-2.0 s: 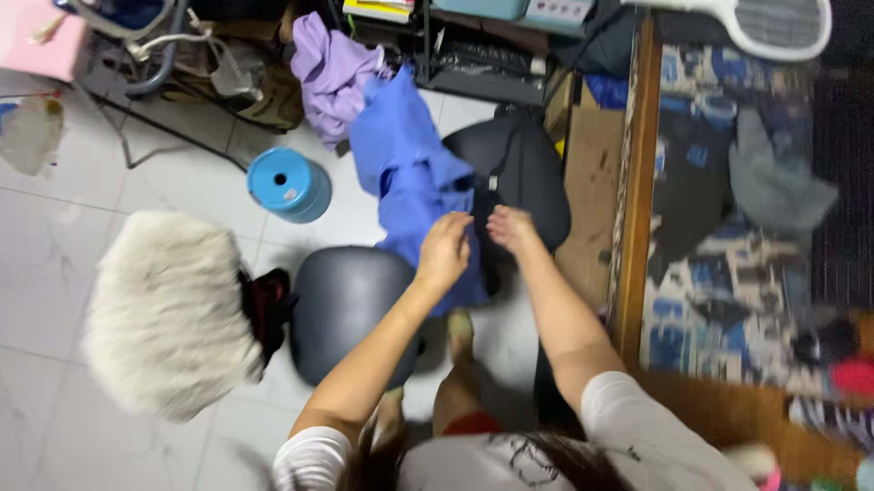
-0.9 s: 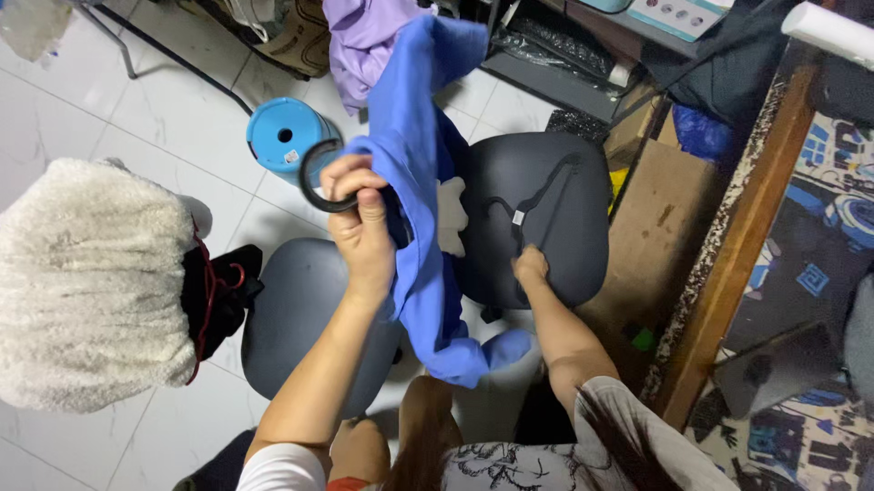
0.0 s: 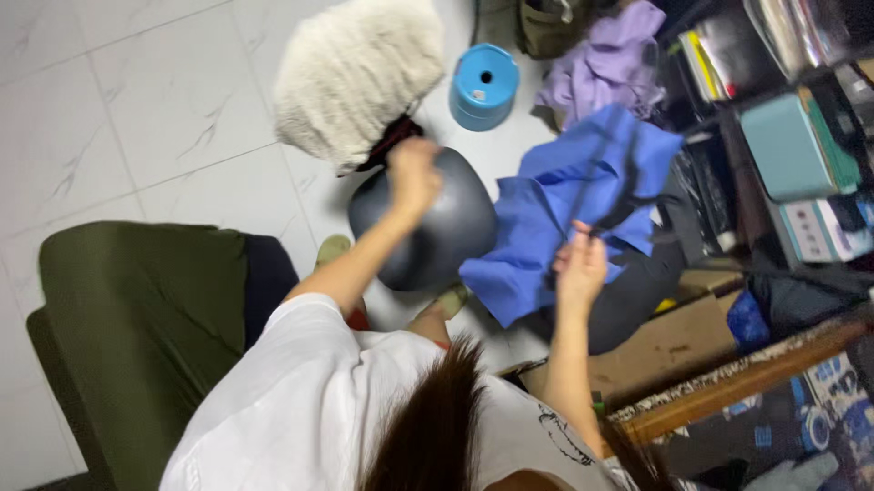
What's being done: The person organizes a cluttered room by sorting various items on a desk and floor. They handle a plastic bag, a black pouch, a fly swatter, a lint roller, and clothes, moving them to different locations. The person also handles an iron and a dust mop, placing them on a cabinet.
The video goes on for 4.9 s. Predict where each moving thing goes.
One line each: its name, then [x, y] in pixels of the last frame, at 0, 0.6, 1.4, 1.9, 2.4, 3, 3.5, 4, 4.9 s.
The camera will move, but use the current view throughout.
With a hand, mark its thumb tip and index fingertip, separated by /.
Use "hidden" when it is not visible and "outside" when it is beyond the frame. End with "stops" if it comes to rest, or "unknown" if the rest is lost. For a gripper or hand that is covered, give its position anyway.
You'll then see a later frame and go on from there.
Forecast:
black plastic hanger: [601, 198] [372, 158] [438, 90] [267, 29] [409, 208] [445, 162] [512, 136] [420, 170] [291, 250]
cream fleece garment on a red hanger: [358, 79] [368, 62] [368, 71] [238, 81] [311, 248] [373, 198] [388, 195] [402, 191] [402, 191]
black garment: [389, 143] [389, 143] [389, 143] [389, 143] [389, 143] [375, 80] [373, 82] [380, 85] [345, 206]
gray swivel chair: [426, 221] [404, 187] [386, 165] [386, 165] [386, 165] [360, 155] [366, 151] [365, 123] [363, 78]
left hand: [431, 169]/[434, 148] [324, 72]/[315, 17] [314, 68]/[306, 5] [140, 32]/[192, 3] [278, 189]/[313, 175] [302, 90]/[289, 61] [314, 53]/[280, 34] [383, 83]/[398, 63] [225, 101]/[262, 132]
right hand: [578, 234]/[573, 228] [367, 141]/[361, 134] [351, 111]/[361, 117] [202, 150]/[225, 140] [330, 295]/[345, 307] [412, 217]/[429, 224] [472, 160]/[481, 167] [382, 191]/[388, 192] [236, 177]/[258, 182]

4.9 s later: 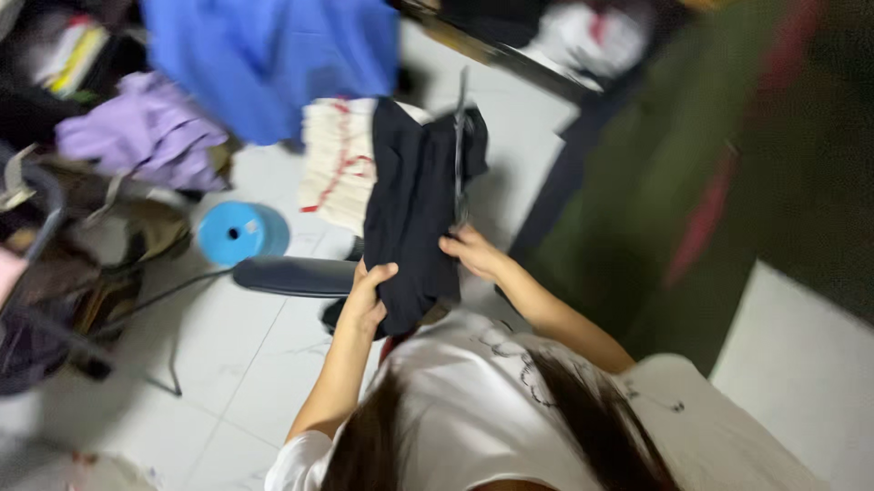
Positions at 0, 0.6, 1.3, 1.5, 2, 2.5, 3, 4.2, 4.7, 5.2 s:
black plastic hanger: [460, 157] [714, 334] [416, 303] [363, 295] [290, 252] [289, 289] [329, 178] [210, 229] stops
black garment: [414, 211] [620, 370] [337, 423] [273, 343] [268, 313] [239, 328] [232, 305] [51, 377] stops
left hand: [391, 269]/[394, 242] [502, 323]/[543, 298] [324, 393]/[315, 349] [284, 317]/[273, 288] [292, 265]/[254, 252] [243, 327]/[203, 325] [254, 307]/[231, 294] outside outside outside
right hand: [443, 242]/[437, 234] [615, 350]/[610, 297] [421, 341]/[418, 321] [396, 304]/[396, 286] [345, 263]/[339, 249] [330, 254]/[323, 237] [354, 178]/[373, 162] outside outside outside

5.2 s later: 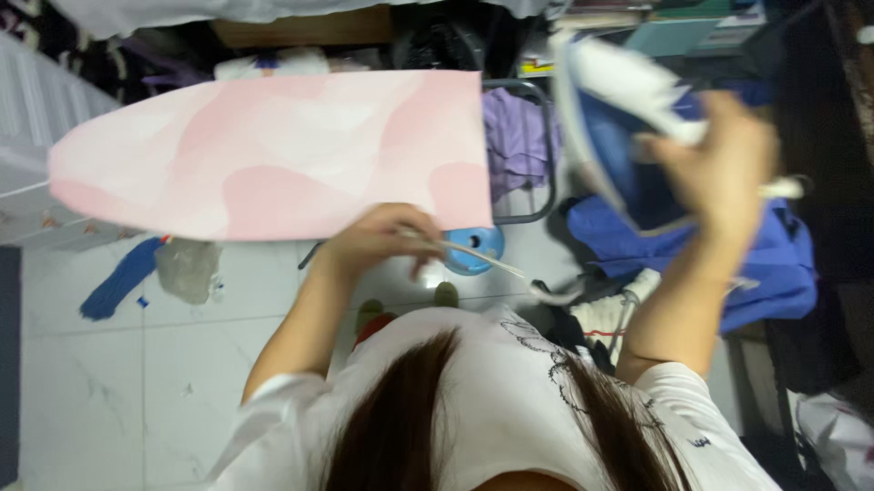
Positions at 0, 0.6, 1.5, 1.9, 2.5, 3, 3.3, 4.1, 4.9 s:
blue and white iron with cord: [635, 130] [403, 151] stops
left hand: [421, 250]/[436, 247] [235, 238]/[254, 198] [312, 324]/[280, 241] [267, 226]/[284, 231] [257, 222]/[282, 224] [288, 283]/[292, 212] [309, 217]/[328, 208] [312, 295]/[309, 257] [323, 230]/[331, 236]
right hand: [645, 145]/[681, 113] [382, 139]/[395, 102] [244, 233]/[243, 217] [283, 277]/[288, 211] [336, 264]/[346, 239] [337, 245]/[343, 224] [315, 268]/[331, 241] [319, 247]/[315, 236] [408, 249]/[422, 231]

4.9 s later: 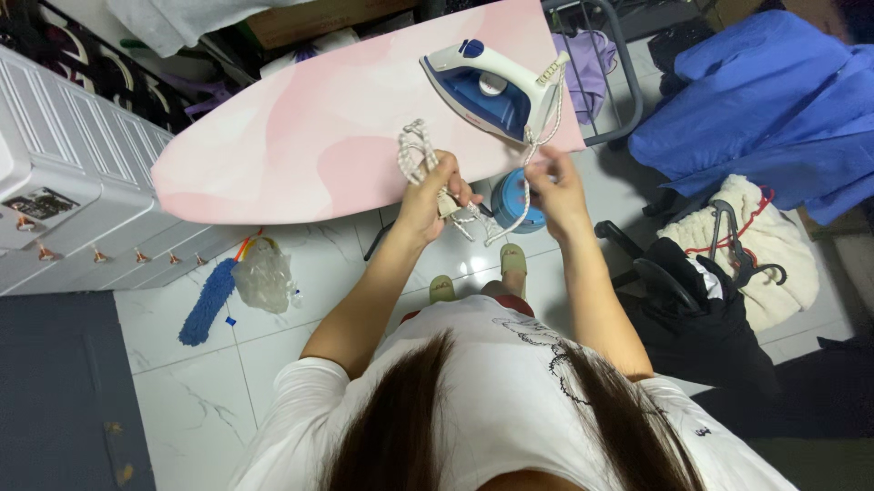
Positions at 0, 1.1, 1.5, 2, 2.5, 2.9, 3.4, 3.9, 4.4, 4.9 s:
blue and white iron with cord: [492, 90] [492, 90] [492, 90] [497, 86] [444, 113] [233, 219] outside outside outside hidden
left hand: [450, 162]/[457, 168] outside outside [509, 83]/[505, 74] [478, 120]/[454, 101] [281, 244]/[242, 223] [44, 270]/[3, 248] outside outside outside
right hand: [529, 169]/[536, 149] [612, 35]/[594, 25] [563, 38]/outside [526, 49]/[514, 54] [463, 87]/[463, 98] [252, 206]/[248, 193] outside/[2, 242] outside outside unknown

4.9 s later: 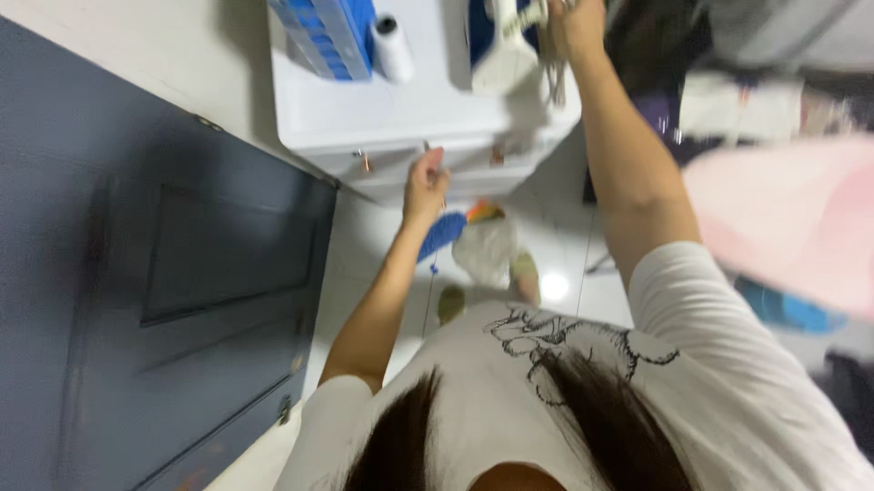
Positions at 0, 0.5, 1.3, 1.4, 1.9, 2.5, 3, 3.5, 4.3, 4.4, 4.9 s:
translucent plastic bag: [488, 251] [488, 251] [488, 251] [488, 251] [478, 254] [370, 266] [382, 278] [380, 278] [429, 316] [450, 305] [450, 305]
blue duster with orange handle: [441, 233] [441, 233] [441, 233] [441, 233] [441, 233] [441, 233] [441, 233] [441, 233] [441, 233] [428, 252] [436, 265]
small blue wrapper: [434, 269] [434, 269] [434, 269] [434, 269] [434, 269] [434, 269] [434, 269] [434, 269] [468, 282] [480, 282] [492, 262]
small clear packet: hidden hidden [478, 327] [478, 327] [478, 327] [501, 276] hidden hidden hidden hidden hidden
left hand: [446, 174]/[439, 152] [432, 240]/[428, 223] [458, 310]/[455, 303] [459, 307]/[457, 299] [457, 276]/[446, 263] [386, 289]/[372, 284] [393, 292]/[377, 285] [388, 294]/[373, 288] [428, 307]/[425, 304] [437, 291]/[435, 288] [428, 288]/[425, 286]

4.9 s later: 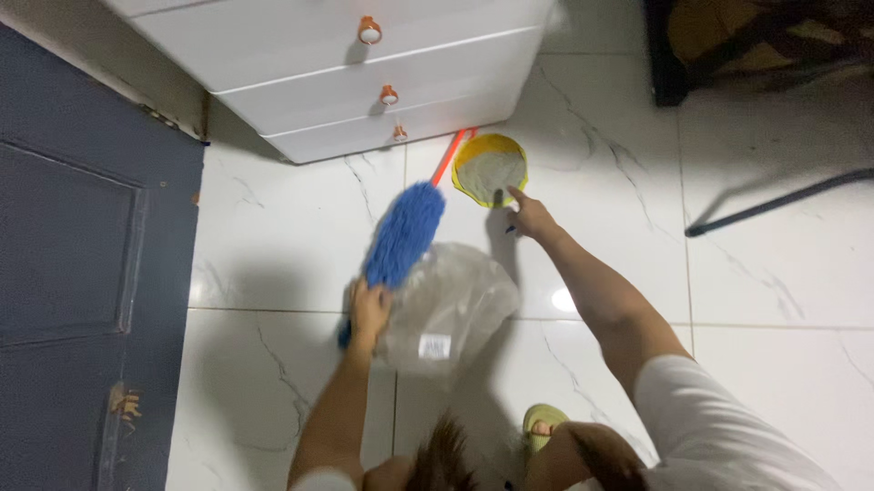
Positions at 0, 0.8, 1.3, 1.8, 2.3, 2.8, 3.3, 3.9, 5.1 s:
blue duster with orange handle: [402, 245] [351, 282] [346, 278] [334, 293] [274, 368] stops
round yellow and gray cloth: [490, 169] [490, 200] stops
small blue wrapper: [511, 228] [442, 192] [424, 160] [399, 115] [483, 133] [546, 136] [477, 73] [476, 122] [457, 166]
small clear packet: hidden hidden hidden hidden [500, 150] [556, 154] [492, 88] [472, 151] [343, 214]
small white sachet: hidden hidden hidden [393, 96] [469, 115] [529, 114] [452, 71] hidden hidden
white drawer with copper knob: [389, 93] [389, 93] [389, 93] [389, 93] [395, 84] [402, 128] [400, 153] stops
left hand: [389, 293]/[384, 290] [388, 338]/[378, 328] [395, 337]/[380, 337] [389, 328]/[378, 328] [396, 115]/[387, 79] [417, 157]/[418, 148] [423, 205]/[411, 167] [485, 156]/[462, 125] [323, 204]/[330, 200]
right hand: [511, 214]/[510, 192] [442, 178]/[430, 149] [432, 177]/[434, 174] [403, 95]/[403, 100] [484, 117]/[476, 122] [541, 117]/[540, 121] [481, 53]/[475, 62] [487, 99]/[477, 102] [447, 141]/[438, 143]

